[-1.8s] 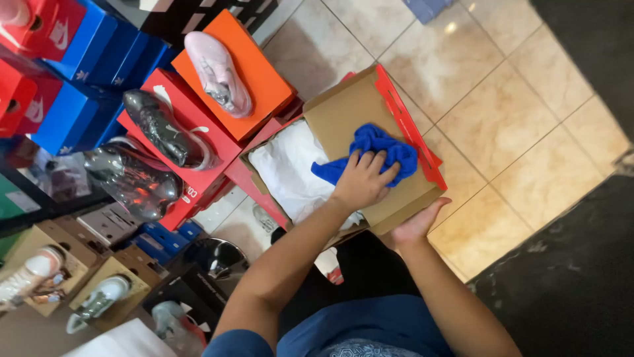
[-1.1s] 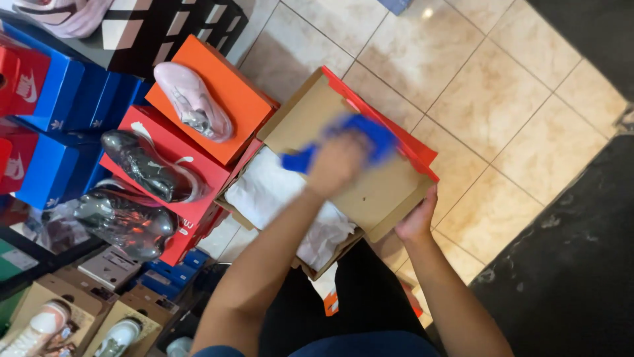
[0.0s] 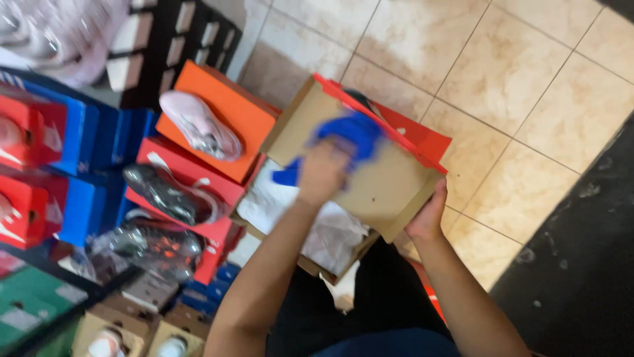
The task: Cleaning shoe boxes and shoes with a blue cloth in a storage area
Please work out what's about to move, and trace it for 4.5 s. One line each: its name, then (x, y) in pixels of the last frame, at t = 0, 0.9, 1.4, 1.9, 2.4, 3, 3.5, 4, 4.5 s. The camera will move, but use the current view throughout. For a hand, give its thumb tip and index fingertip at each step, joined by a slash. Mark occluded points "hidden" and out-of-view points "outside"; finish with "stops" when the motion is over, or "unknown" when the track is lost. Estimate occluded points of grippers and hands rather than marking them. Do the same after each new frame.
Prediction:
blue cloth: (344, 141) (220, 271) (252, 272) (386, 337) (397, 325) (384, 317) (313, 305) (282, 301) (275, 253)
red Puma shoe box: (335, 178) (266, 352) (408, 328) outside (496, 340) (483, 331) (436, 325) stops
left hand: (352, 165)/(352, 152) (221, 262)/(222, 212) (274, 244)/(269, 234) (402, 318)/(395, 309) (410, 311)/(400, 305) (400, 309)/(391, 301) (321, 293)/(326, 287) (292, 280)/(295, 276) (280, 232)/(276, 219)
right hand: (448, 177)/(424, 165) (337, 266)/(391, 258) (404, 288)/(400, 270) (494, 347)/(491, 343) (474, 326)/(473, 324) (469, 323)/(487, 318) (358, 287)/(362, 276) (340, 270)/(343, 260) (320, 253)/(329, 242)

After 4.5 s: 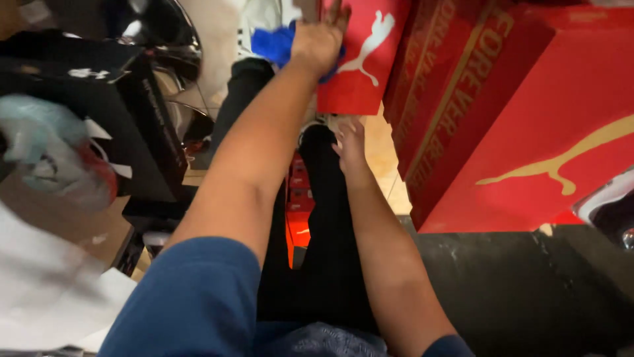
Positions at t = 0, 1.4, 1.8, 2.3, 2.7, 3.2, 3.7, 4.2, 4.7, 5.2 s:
blue cloth: (284, 47) outside (501, 201) outside outside outside outside (624, 307) outside (626, 254)
red Puma shoe box: (359, 55) outside outside outside outside outside outside outside outside outside
left hand: (332, 35)/(346, 7) outside/(410, 356) (611, 207)/(578, 148) outside outside outside outside outside outside outside
right hand: (343, 126)/(350, 118) outside (552, 334)/(555, 311) outside outside (621, 227)/outside outside outside (590, 285)/outside (516, 249)/(598, 228)

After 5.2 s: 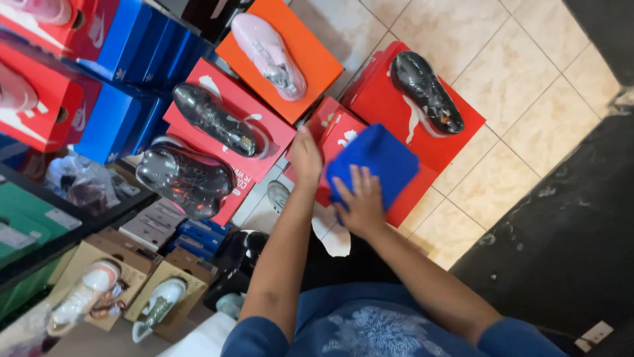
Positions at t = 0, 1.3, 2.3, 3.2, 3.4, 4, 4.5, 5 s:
blue cloth: (372, 167) (400, 200) (369, 224) (335, 194) (380, 224) (329, 140) (325, 193) (352, 261)
red Puma shoe box: (367, 169) (372, 167) (377, 172) (352, 168) stops
left hand: (303, 127)/(312, 123) (345, 128)/(325, 126) (384, 242)/(368, 202) (321, 182)/(304, 182) (365, 215)/(350, 212) (337, 110)/(334, 109) (315, 183)/(305, 182) (362, 235)/(353, 234)
right hand: (335, 205)/(333, 179) (408, 181)/(442, 179) (396, 222)/(362, 208) (360, 170)/(374, 134) (360, 167)/(375, 132) (364, 168)/(379, 134) (363, 169)/(379, 136) (369, 168)/(385, 129)

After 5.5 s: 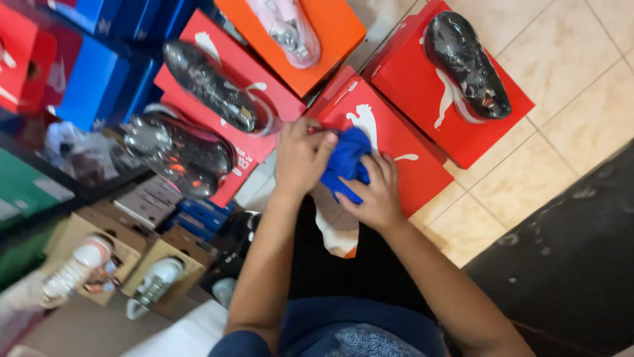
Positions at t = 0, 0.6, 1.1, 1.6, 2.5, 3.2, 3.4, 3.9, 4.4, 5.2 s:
blue cloth: (345, 162) (376, 164) (399, 177) (445, 162) (427, 186) (506, 175) (468, 105) (472, 108) (481, 125) (408, 101)
red Puma shoe box: (381, 151) (384, 156) (392, 155) (397, 152) (399, 162) (465, 160) (464, 127) (481, 104) (488, 110) (540, 117)
left hand: (335, 136)/(332, 139) (326, 119)/(332, 102) (327, 119)/(328, 108) (328, 118)/(330, 107) (341, 116)/(329, 112) (452, 6)/(432, 9) outside outside/(429, 4) outside/(434, 6) outside/(440, 2)
right hand: (335, 192)/(339, 176) (358, 187)/(375, 160) (371, 192)/(398, 172) (436, 157)/(455, 141) (404, 205)/(428, 184) (476, 192)/(535, 172) (434, 124)/(470, 75) (436, 128)/(453, 91) (447, 130)/(477, 103) (390, 105)/(397, 92)

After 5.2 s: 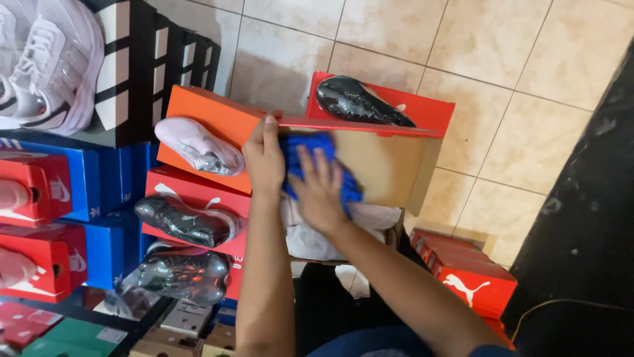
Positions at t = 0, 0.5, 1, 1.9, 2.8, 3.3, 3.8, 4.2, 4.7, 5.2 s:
blue cloth: (317, 169) (321, 187) (449, 326) (543, 341) (505, 327) (511, 329) (440, 293) (401, 277) (382, 240) (366, 234)
red Puma shoe box: (352, 193) (352, 199) (328, 269) (469, 294) (485, 305) (488, 305) (501, 301) stops
left hand: (272, 118)/(278, 111) (270, 133)/(278, 119) (252, 275)/(264, 269) (415, 285)/(402, 269) (453, 299)/(444, 298) (449, 302)/(439, 294) (354, 259)/(348, 259) (318, 267)/(319, 265) (316, 241)/(318, 241) (317, 221)/(314, 217)
right hand: (303, 179)/(304, 166) (301, 207)/(289, 197) (459, 300)/(438, 295) (531, 327)/(524, 301) (510, 319)/(516, 308) (520, 322)/(527, 316) (434, 286)/(433, 271) (384, 272)/(388, 260) (368, 236)/(373, 228) (357, 227)/(363, 226)

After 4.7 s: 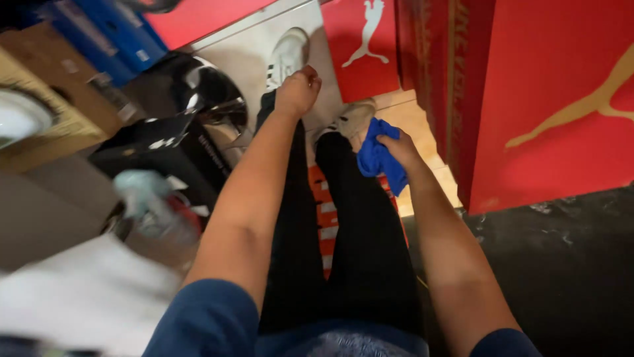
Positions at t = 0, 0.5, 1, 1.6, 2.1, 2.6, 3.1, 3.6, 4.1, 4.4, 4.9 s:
blue cloth: (381, 154) (364, 128) (371, 114) (371, 111) (356, 176) outside (578, 275) outside outside (631, 225) outside
red Puma shoe box: (365, 42) (364, 44) (363, 62) (357, 78) (335, 110) (509, 275) (568, 116) outside (625, 169) (576, 136) (578, 168)
left hand: (316, 79)/(313, 79) (332, 50)/(330, 38) (333, 30)/(330, 17) (332, 22)/outside (314, 106)/(313, 56) outside (589, 73)/outside outside outside outside outside
right hand: (375, 138)/(381, 131) (367, 112)/(366, 114) (376, 97)/(375, 102) (367, 82)/(359, 88) (379, 167)/(356, 162) outside/(484, 354) (632, 287)/(608, 241) outside outside outside outside

